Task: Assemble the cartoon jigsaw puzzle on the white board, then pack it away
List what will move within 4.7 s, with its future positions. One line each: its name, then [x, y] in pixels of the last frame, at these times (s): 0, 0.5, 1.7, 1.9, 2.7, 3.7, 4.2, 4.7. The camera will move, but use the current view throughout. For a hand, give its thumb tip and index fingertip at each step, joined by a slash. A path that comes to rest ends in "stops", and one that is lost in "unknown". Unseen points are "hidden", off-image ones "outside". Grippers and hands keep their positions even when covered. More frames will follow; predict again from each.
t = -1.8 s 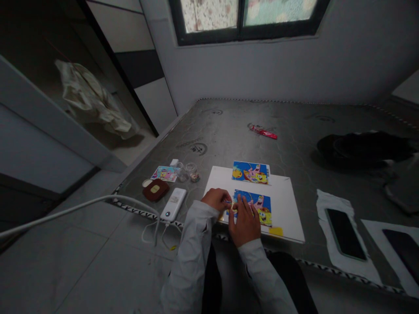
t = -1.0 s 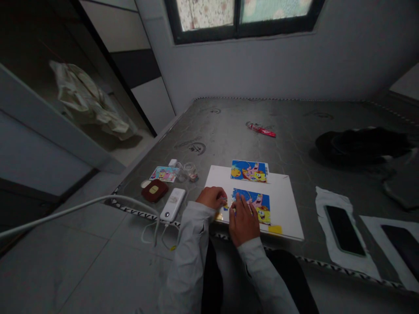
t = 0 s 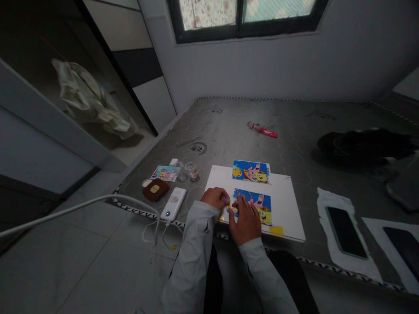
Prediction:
small jigsaw piece: [230, 206] [229, 203] [226, 194] [225, 199] [223, 199] [223, 201] [223, 201] hidden
left hand: [228, 203]/[228, 200] [228, 202]/[229, 199] [228, 194]/[227, 191] [226, 199]/[225, 196] [225, 200]/[221, 196] [222, 197]/[224, 195] [223, 198]/[222, 195] [226, 202]/[227, 202]

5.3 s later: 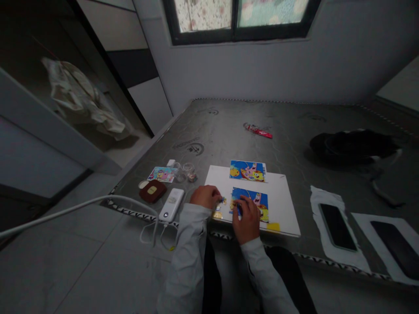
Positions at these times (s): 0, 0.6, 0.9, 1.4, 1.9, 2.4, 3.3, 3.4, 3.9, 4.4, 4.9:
blue jigsaw piece: hidden [237, 192] [236, 193] [235, 193] [235, 193] [234, 192] [230, 189] [225, 191] [223, 195] hidden hidden
left hand: [221, 198]/[220, 197] [234, 193]/[238, 188] [236, 193]/[238, 192] [234, 192]/[239, 188] [234, 201]/[237, 194] [233, 196]/[239, 189] [230, 188]/[235, 183] [227, 189]/[229, 184] [224, 188]/[226, 183] [234, 208]/[233, 197] [233, 214]/[232, 201]

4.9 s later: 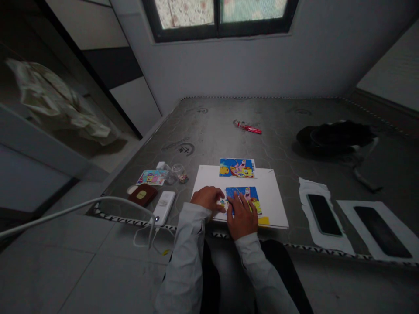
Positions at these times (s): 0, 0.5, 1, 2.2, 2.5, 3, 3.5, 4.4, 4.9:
yellow and blue jigsaw piece: [223, 202] [222, 202] [206, 192] hidden hidden hidden hidden hidden hidden
blue jigsaw piece: hidden hidden [229, 191] [229, 190] [227, 191] [216, 188] hidden hidden hidden
left hand: [223, 212]/[222, 199] [221, 210]/[224, 202] [208, 195]/[206, 191] [228, 190]/[227, 189] [226, 190]/[226, 189] [215, 186]/[216, 185] [221, 189]/[221, 189] [217, 186]/[219, 186] [220, 194]/[222, 190]

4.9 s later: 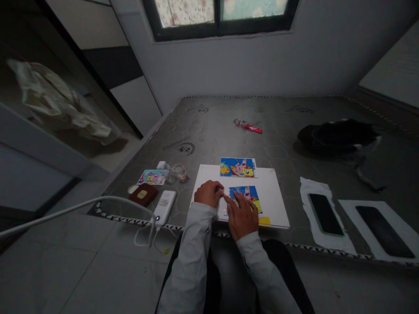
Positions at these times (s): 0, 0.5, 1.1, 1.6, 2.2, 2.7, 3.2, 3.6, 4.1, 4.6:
left hand: [221, 193]/[222, 189] [226, 216]/[225, 204] [225, 213]/[225, 205] [220, 213]/[223, 208] [228, 208]/[227, 200] [228, 208]/[229, 201] [227, 203]/[229, 201] [227, 203]/[229, 201] [223, 200]/[226, 198] [227, 213]/[226, 204]

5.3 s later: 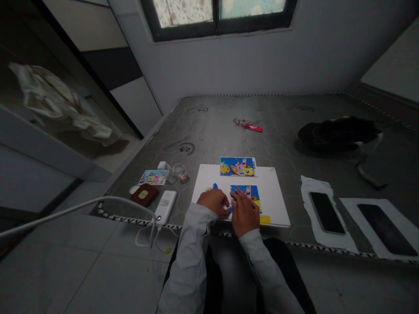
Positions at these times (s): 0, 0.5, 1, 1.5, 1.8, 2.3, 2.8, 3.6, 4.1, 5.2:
left hand: [227, 213]/[228, 207] [221, 212]/[223, 206] [230, 191]/[234, 182] [229, 188]/[232, 183] [228, 188]/[231, 185] [220, 185]/[223, 183] [228, 191]/[228, 191] [228, 191]/[228, 191] [230, 192]/[230, 192] [226, 185]/[227, 186]

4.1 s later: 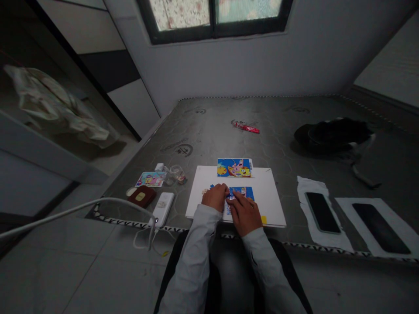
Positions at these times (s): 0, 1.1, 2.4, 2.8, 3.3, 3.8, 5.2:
left hand: [227, 193]/[227, 193] [223, 186]/[224, 188] [224, 195]/[225, 192] [225, 203]/[223, 198] [226, 205]/[228, 204] stops
right hand: [233, 207]/[227, 199] [233, 206]/[227, 201] [231, 207]/[231, 207] [234, 207]/[231, 203] [233, 207]/[232, 197] stops

